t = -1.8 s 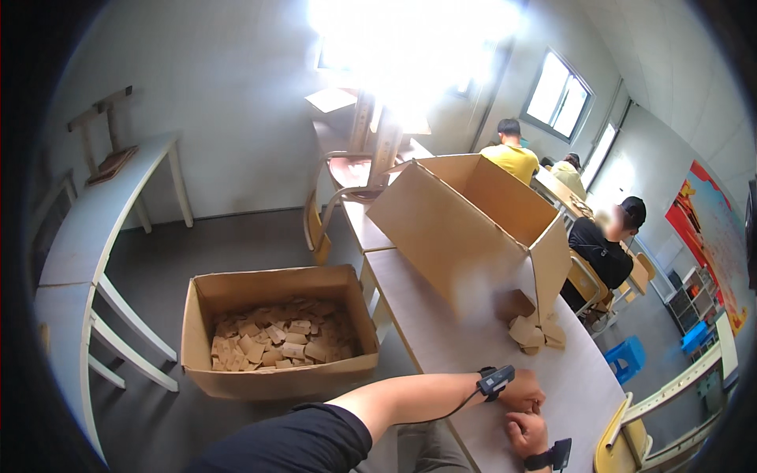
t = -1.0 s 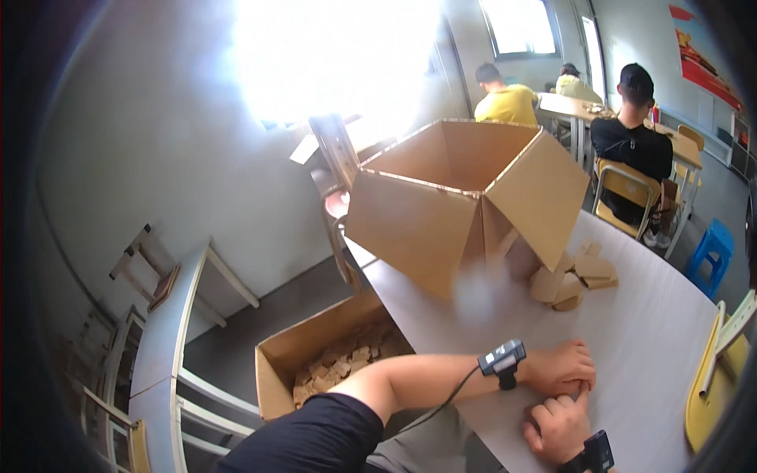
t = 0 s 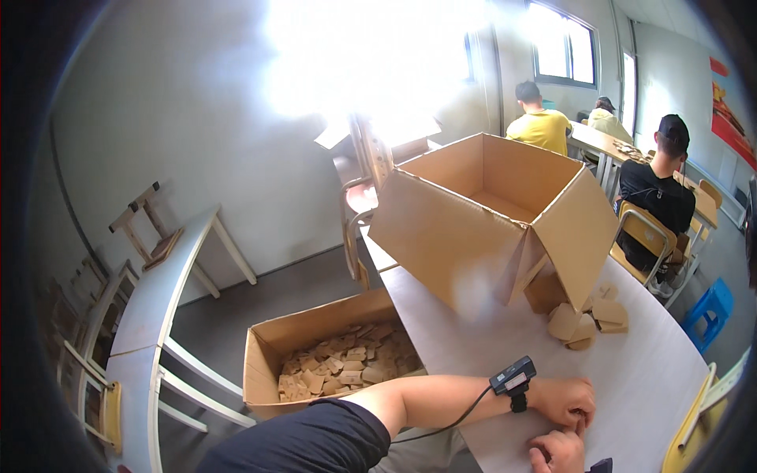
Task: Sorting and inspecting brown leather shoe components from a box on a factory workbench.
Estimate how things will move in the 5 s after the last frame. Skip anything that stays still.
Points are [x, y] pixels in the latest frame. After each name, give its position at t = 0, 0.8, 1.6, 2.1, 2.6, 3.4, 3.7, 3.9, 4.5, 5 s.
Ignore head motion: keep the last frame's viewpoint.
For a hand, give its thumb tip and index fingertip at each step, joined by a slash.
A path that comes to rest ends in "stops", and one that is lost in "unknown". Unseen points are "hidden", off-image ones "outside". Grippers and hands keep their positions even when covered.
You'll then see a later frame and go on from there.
left hand: [572, 424]/[579, 426] [578, 416]/[586, 414] [595, 392]/[603, 390] [597, 392]/[579, 389] [598, 389]/[595, 386] [593, 380]/[598, 378] [592, 379]/[596, 377] [591, 381]/[594, 381] [589, 384]/[591, 386] [588, 388]/[589, 388]
right hand: [534, 450]/[534, 445] [542, 443]/[543, 438] [538, 422]/[544, 413] [545, 418]/[547, 413] [542, 416]/[547, 418] [554, 411]/[555, 411] [550, 411]/[552, 410] [552, 411]/[553, 410] [549, 413]/[551, 411] [548, 417]/[548, 414]

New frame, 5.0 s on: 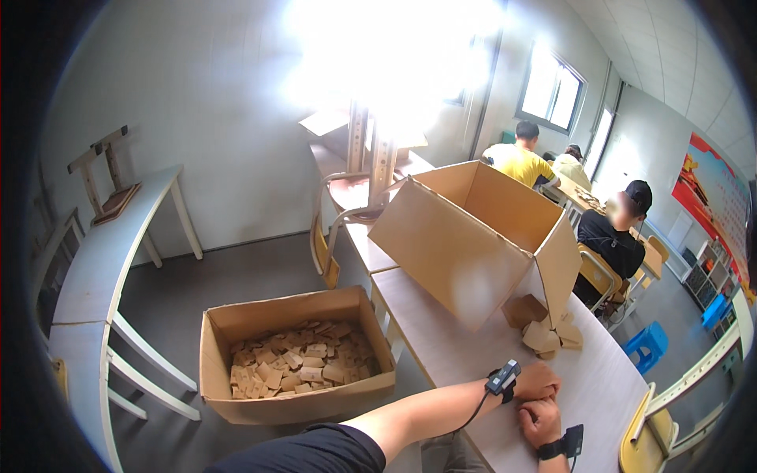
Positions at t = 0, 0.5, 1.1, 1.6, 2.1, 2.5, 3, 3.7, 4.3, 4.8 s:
left hand: [551, 391]/[551, 392] [551, 392]/[550, 393] [549, 397]/[552, 396] [543, 406]/[546, 401] [539, 408]/[547, 406] [535, 414]/[544, 412] [534, 413]/[544, 414] [534, 409]/[544, 407] [533, 430]/[548, 418] [542, 433]/[544, 426]
right hand: [522, 413]/[521, 411] [525, 411]/[524, 411] [540, 406]/[531, 410] [535, 410]/[527, 413] [506, 426]/[508, 425] [507, 422]/[509, 422] [493, 431]/[501, 425] [489, 427]/[498, 424] [499, 432]/[500, 431] [509, 438]/[507, 436]

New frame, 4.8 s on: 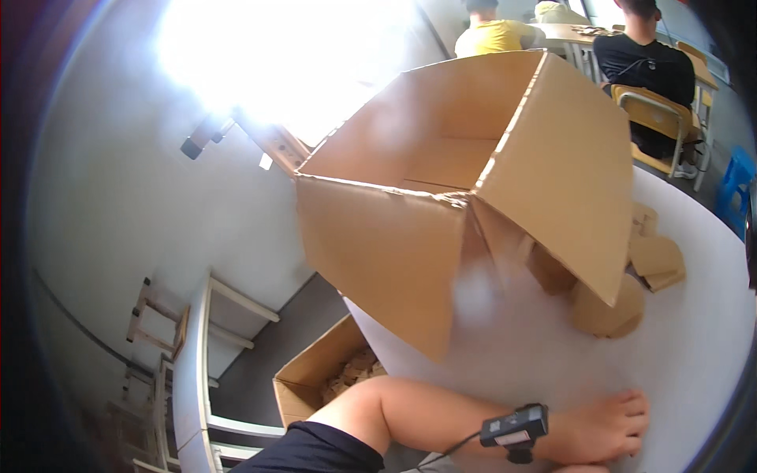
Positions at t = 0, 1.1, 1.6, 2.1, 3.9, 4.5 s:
left hand: [617, 460]/[622, 449] [641, 417]/[654, 410] [645, 388]/[663, 378] [652, 381]/[666, 369] [630, 409]/[683, 392] [619, 423]/[676, 412]
right hand: outside outside/[560, 463] [585, 451]/[589, 437] [606, 425]/[605, 419] [634, 404]/[640, 372] [623, 414]/[635, 380]

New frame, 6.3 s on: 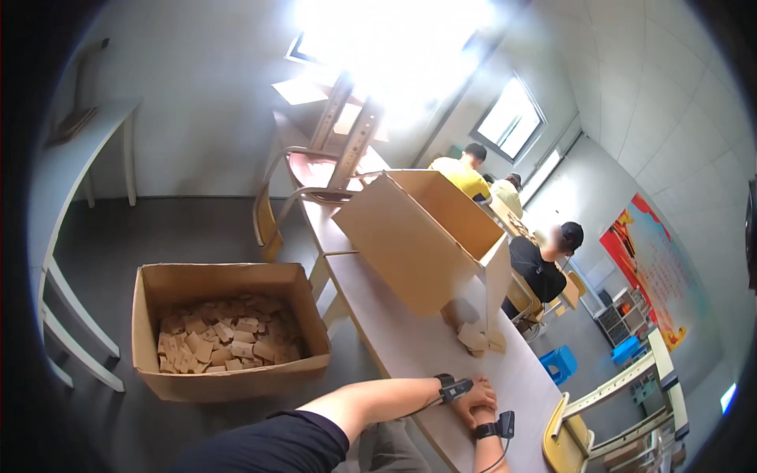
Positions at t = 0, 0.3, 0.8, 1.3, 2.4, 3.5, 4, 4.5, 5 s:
left hand: [469, 427]/[494, 410] [472, 433]/[493, 416] [477, 427]/[493, 420] [480, 429]/[503, 417] [463, 418]/[475, 403] [465, 413]/[470, 412] stops
right hand: [462, 396]/[468, 390] [465, 391]/[471, 388] [471, 388]/[476, 389] [484, 392]/[481, 397] [507, 414]/[485, 426] [481, 424]/[459, 431] [468, 428]/[451, 434] [467, 432]/[454, 436] [464, 434]/[456, 435]

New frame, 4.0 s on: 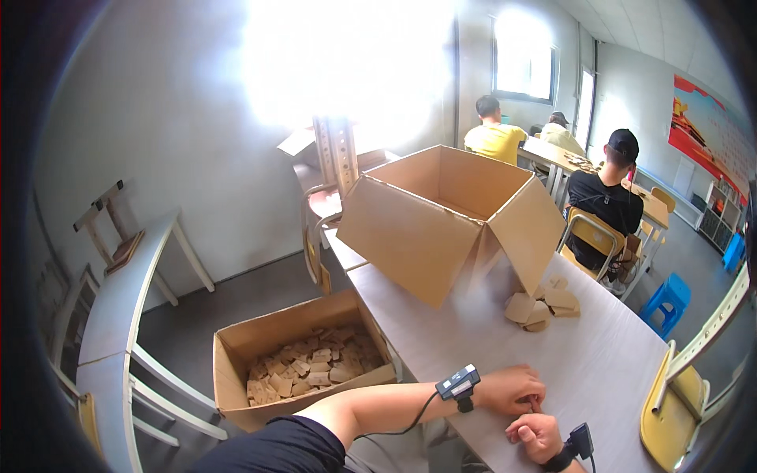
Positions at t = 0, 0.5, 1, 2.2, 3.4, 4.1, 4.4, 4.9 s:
right hand: [521, 426]/[509, 433] [517, 431]/[510, 437] [513, 435]/[509, 436] stops

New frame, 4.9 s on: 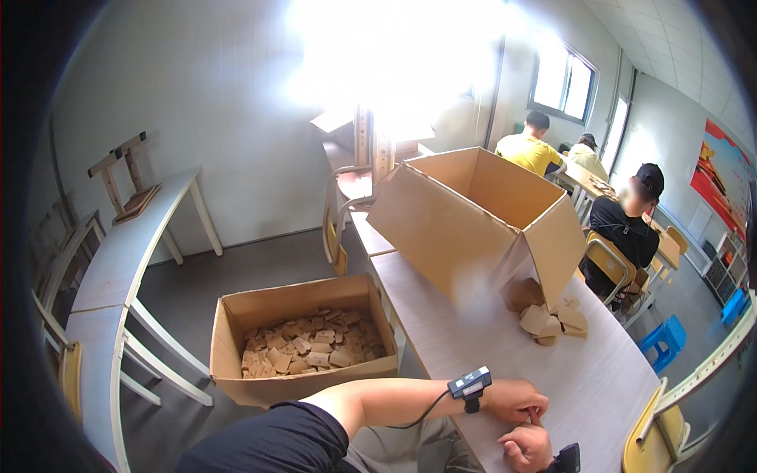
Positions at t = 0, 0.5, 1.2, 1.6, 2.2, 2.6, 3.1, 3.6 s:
right hand: [506, 442]/[503, 442] [506, 442]/[503, 443] [542, 445]/[522, 445] [597, 427]/[548, 428] [603, 415]/[564, 416] [584, 415]/[544, 419] [541, 420]/[519, 426] [520, 432]/[512, 428]

